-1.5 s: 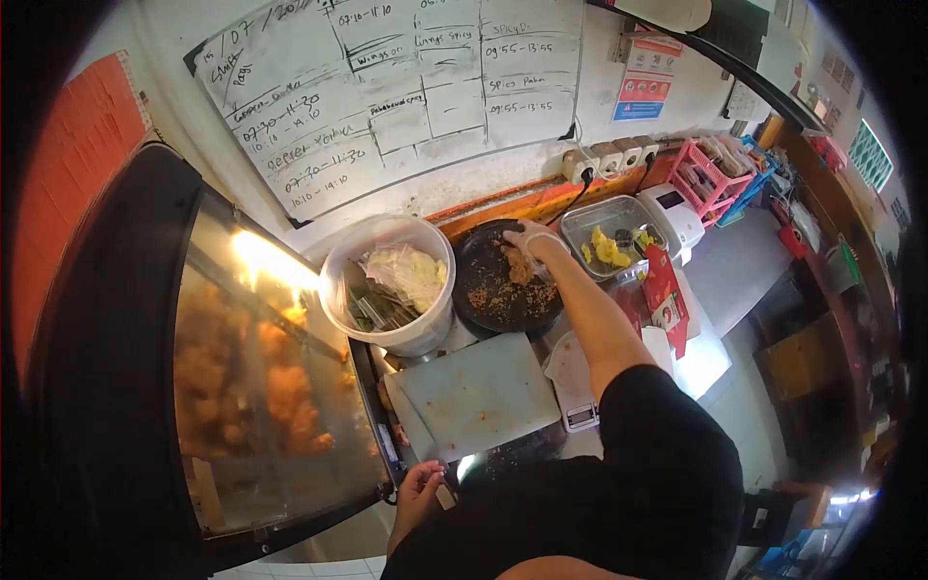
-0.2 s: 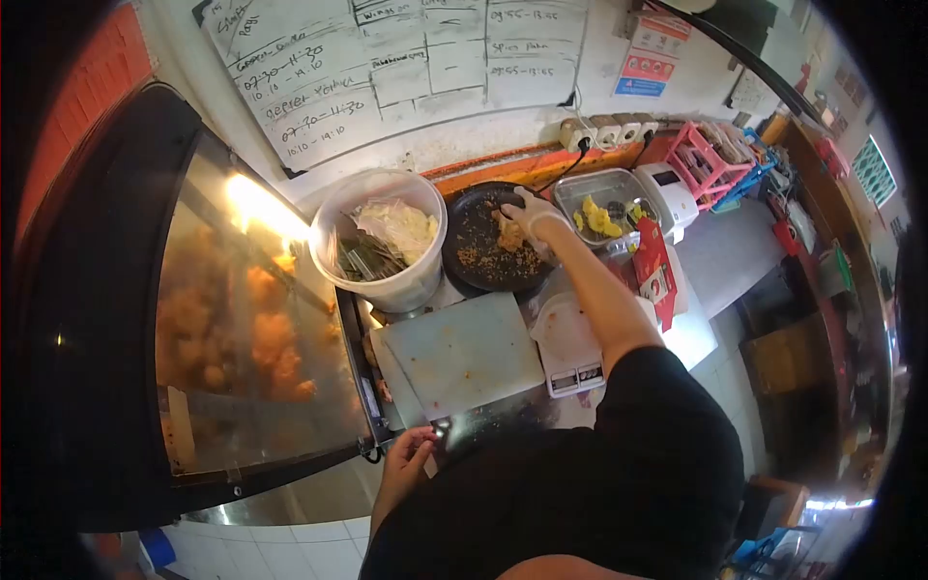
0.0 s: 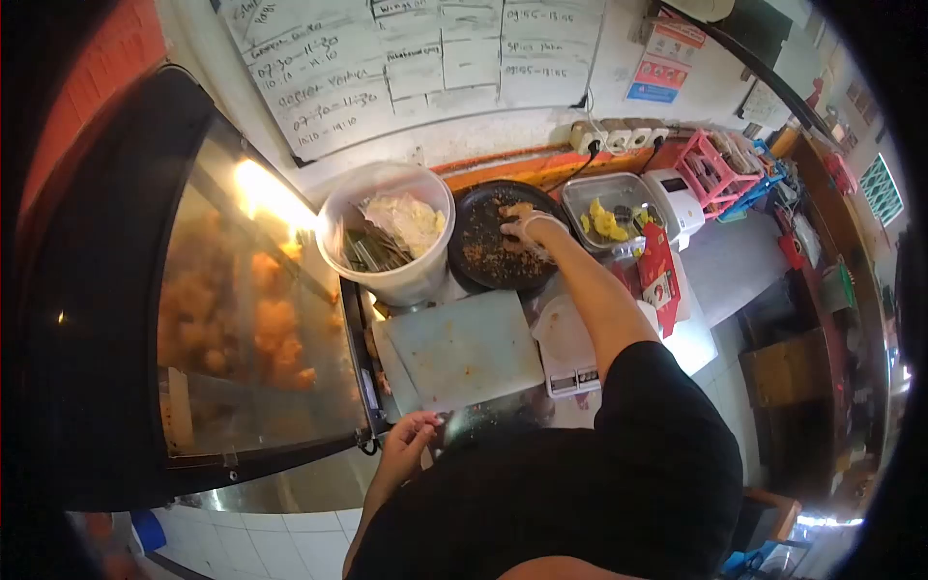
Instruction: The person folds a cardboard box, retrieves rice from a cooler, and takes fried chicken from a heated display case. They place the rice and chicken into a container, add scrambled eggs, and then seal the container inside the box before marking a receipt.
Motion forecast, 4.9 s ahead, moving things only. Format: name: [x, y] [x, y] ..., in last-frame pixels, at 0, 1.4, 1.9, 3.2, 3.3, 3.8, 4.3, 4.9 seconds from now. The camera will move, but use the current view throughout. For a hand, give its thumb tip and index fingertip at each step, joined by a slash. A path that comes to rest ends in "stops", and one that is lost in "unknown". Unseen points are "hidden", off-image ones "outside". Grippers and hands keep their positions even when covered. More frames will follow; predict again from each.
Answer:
smashed fried chicken piece: [516, 219] [520, 217] [514, 219] [664, 317] [674, 327] [658, 335] [620, 324] [627, 309]
red and white cardboard box with smashed chicken: [647, 313] [647, 313] [647, 313] [647, 313] [647, 313] [661, 370] [650, 344] [636, 331]
left hand: [426, 429]/[429, 420] [405, 435]/[406, 421] [415, 433]/[416, 418] [451, 458]/[454, 441] [475, 452]/[476, 435] [622, 390]/[623, 372] [643, 342]/[627, 319] [641, 339]/[619, 316]
right hand: [505, 231]/[516, 211] [488, 259]/[496, 230] [515, 254]/[498, 202] [678, 298]/[671, 296] [687, 306]/[677, 303] [654, 345]/[656, 325] [636, 339]/[624, 331] [644, 328]/[628, 319]

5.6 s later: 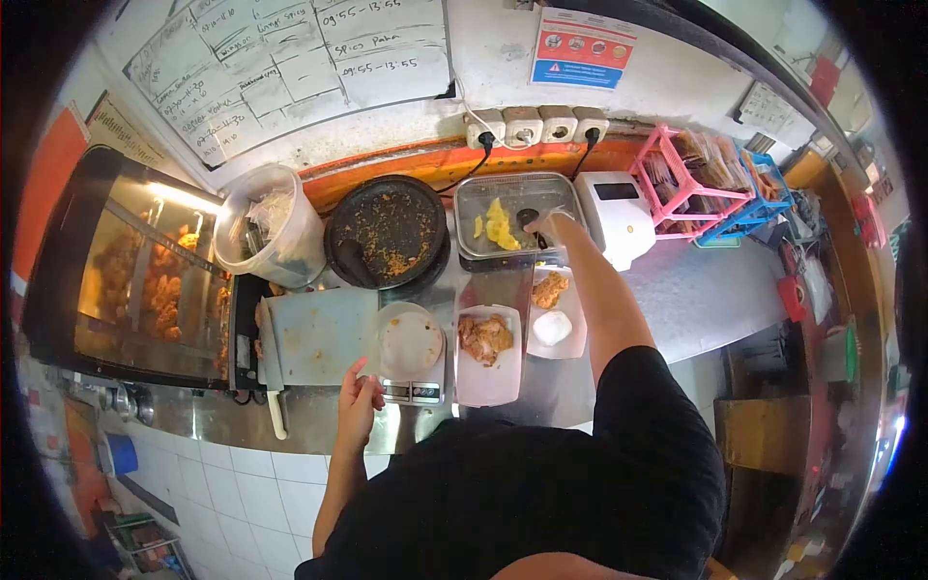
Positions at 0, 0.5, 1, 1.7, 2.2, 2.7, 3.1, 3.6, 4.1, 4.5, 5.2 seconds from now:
small black scoop: [529, 219] [526, 207] [509, 227] [506, 228] [505, 230] [505, 230] [507, 230] [516, 223] [510, 229] [515, 231] [530, 225]
left hand: [371, 376]/[368, 358] [440, 273]/[433, 250] [506, 263]/[498, 236] [511, 269]/[499, 237] [511, 274]/[497, 238] [509, 278]/[496, 236] [508, 279]/[496, 235] [508, 279]/[497, 240] [508, 280]/[495, 238] [508, 280]/[497, 239] [503, 254]/[495, 231]
right hand: [524, 232]/[538, 228] [529, 224]/[536, 202] [509, 231]/[501, 214] [505, 240]/[499, 222] [511, 246]/[505, 220] [508, 244]/[505, 224] [511, 246]/[510, 231] [517, 242]/[514, 216] [523, 247]/[510, 225] [518, 246]/[518, 230] [540, 235]/[544, 222]

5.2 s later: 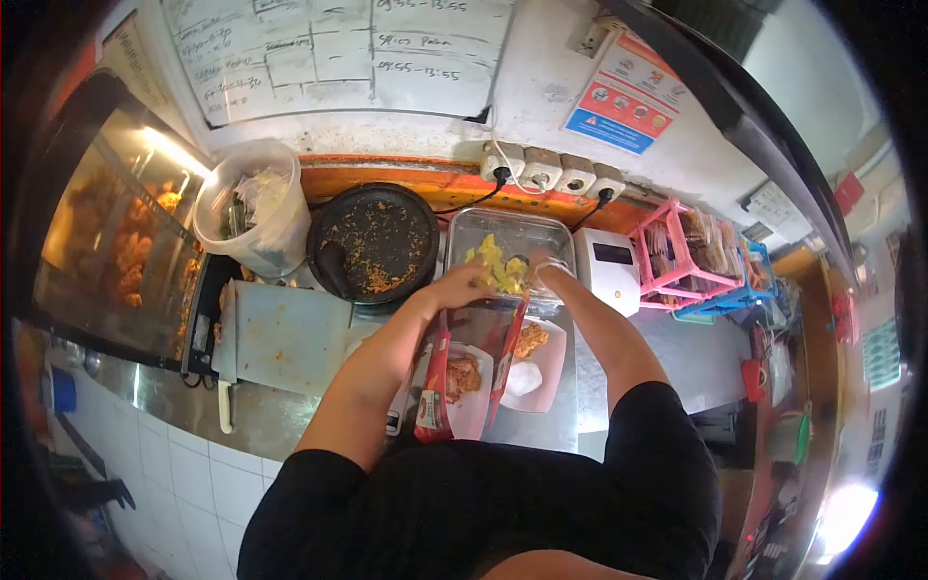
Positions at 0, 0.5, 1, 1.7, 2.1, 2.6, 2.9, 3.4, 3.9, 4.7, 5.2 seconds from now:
small black scoop: [518, 265] [558, 272] [537, 372] [562, 262] [559, 257] [561, 271] [542, 265] [522, 269] [520, 267] [562, 262] [521, 366]
portion of scrambled egg: [516, 267] [556, 266] [535, 373] [562, 261] [556, 262] [558, 274] [538, 272] [519, 278] [518, 277] [563, 261] [518, 375]
left hand: [492, 297]/[488, 270] [357, 399]/[356, 363] unknown
right hand: [525, 278]/[532, 266] [553, 266]/[556, 284] [551, 359]/[537, 382] [552, 266]/[564, 271] [551, 269]/[566, 258] [562, 270]/[563, 288] [546, 275]/[553, 274] [525, 284]/[529, 266] [521, 285]/[529, 270] [549, 261]/[562, 281] [520, 392]/[530, 374]

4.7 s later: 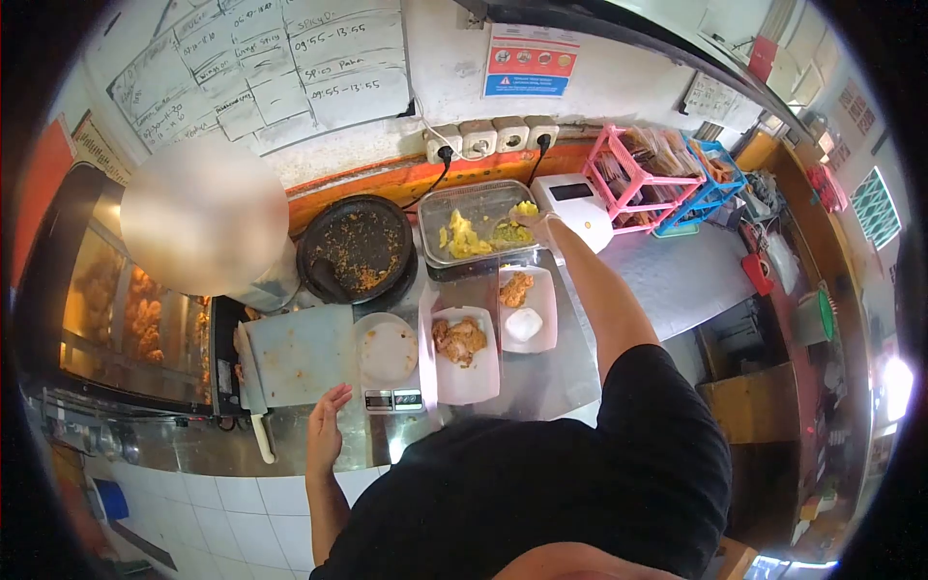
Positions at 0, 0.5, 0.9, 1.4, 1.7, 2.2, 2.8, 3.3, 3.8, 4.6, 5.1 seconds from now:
small black scoop: [526, 213] [520, 317] [510, 327] [538, 258] [510, 227] stops
portion of scrambled egg: [525, 210] [517, 323] [513, 345] stops
right hand: [511, 213]/[531, 228] [523, 336]/[528, 319] [528, 345]/[519, 318] [539, 275]/[546, 256] [521, 225]/[528, 213] [517, 345]/[508, 313] [525, 319]/[516, 305] [514, 326]/[511, 322] [535, 318]/[529, 310] [351, 327]/[414, 251] [220, 384]/[217, 341]

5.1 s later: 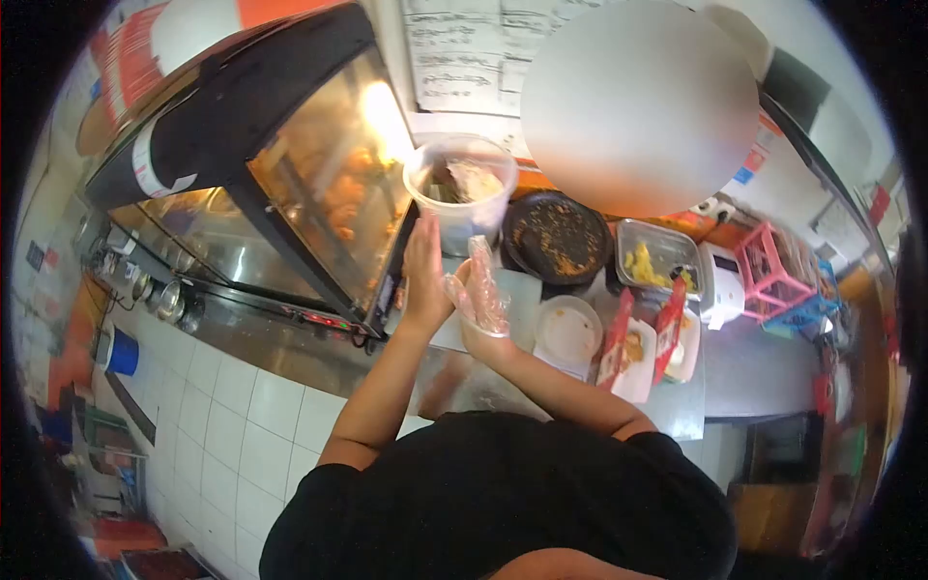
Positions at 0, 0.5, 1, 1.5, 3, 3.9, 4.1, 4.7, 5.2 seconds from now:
red and white cardboard box with rice meal: [677, 341] [677, 341] [677, 341] [677, 341] [677, 341] [664, 342] [665, 341] [662, 351] [704, 367]
portion of scrambled egg: [658, 364] [658, 364] [658, 364] [658, 364] [658, 364] [658, 364] [658, 364] [658, 364] [687, 366]
wrapped white rice ball: [677, 352] [677, 352] [677, 352] [677, 352] [677, 352] [677, 352] [677, 352] [677, 352] [706, 373]
small green vegetable packet: hidden hidden hidden [466, 175] [645, 347] hidden hidden hidden [679, 354]
paper receipt with pink highlights: [154, 162] [154, 162] [154, 162] [157, 170] [635, 351] [704, 304] [708, 301] [720, 307] [784, 335]
left hand: [473, 259]/[430, 214] [414, 232]/[374, 189] [149, 236]/[128, 216] [157, 200]/[122, 174] [626, 359]/[628, 334] [676, 294]/[698, 292] [680, 284]/[703, 286] [695, 292]/[717, 294] [776, 331]/[782, 324]
right hand: [459, 292]/[480, 251] [454, 209]/[458, 195] [446, 200]/[454, 196] [451, 179]/[455, 178] [684, 347]/[681, 340] [684, 321]/[678, 298] [687, 324]/[679, 298] [690, 329]/[681, 311] [741, 374]/[738, 355]

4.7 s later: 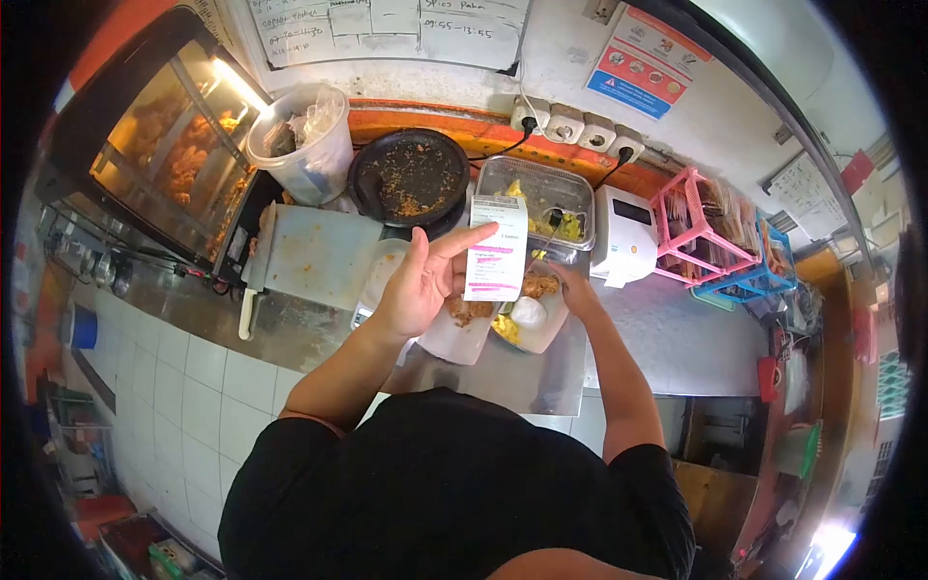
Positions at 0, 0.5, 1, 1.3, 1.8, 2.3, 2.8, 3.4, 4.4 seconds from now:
red and white cardboard box with rice meal: [532, 307] [601, 333] [688, 349] [707, 351] stops
portion of scrambled egg: [506, 328] [585, 331] [676, 342] [695, 344] [681, 340] stops
wrapped white rice ball: [528, 312] [597, 340] [679, 351] [698, 352] [687, 351] stops
small green vegetable packet: hidden [578, 313] [679, 333] [697, 336] stops
paper receipt with pink highlights: [496, 248] [666, 306] [712, 333] [732, 345] [721, 274] [753, 276] [738, 335] [679, 340] [731, 364]
orange sauce packet: hidden hidden hidden hidden hidden [767, 245] [775, 264] [697, 359] [700, 364]
left hand: [412, 223]/[497, 230] [625, 296]/[661, 288] unknown
right hand: [563, 284]/[551, 261] [647, 347]/[644, 323] [708, 370]/[713, 360] [742, 337]/[749, 330] [790, 263]/[790, 262] [775, 242]/[774, 243] [789, 275]/[786, 275] [713, 358]/[712, 356] [775, 356]/[773, 362]

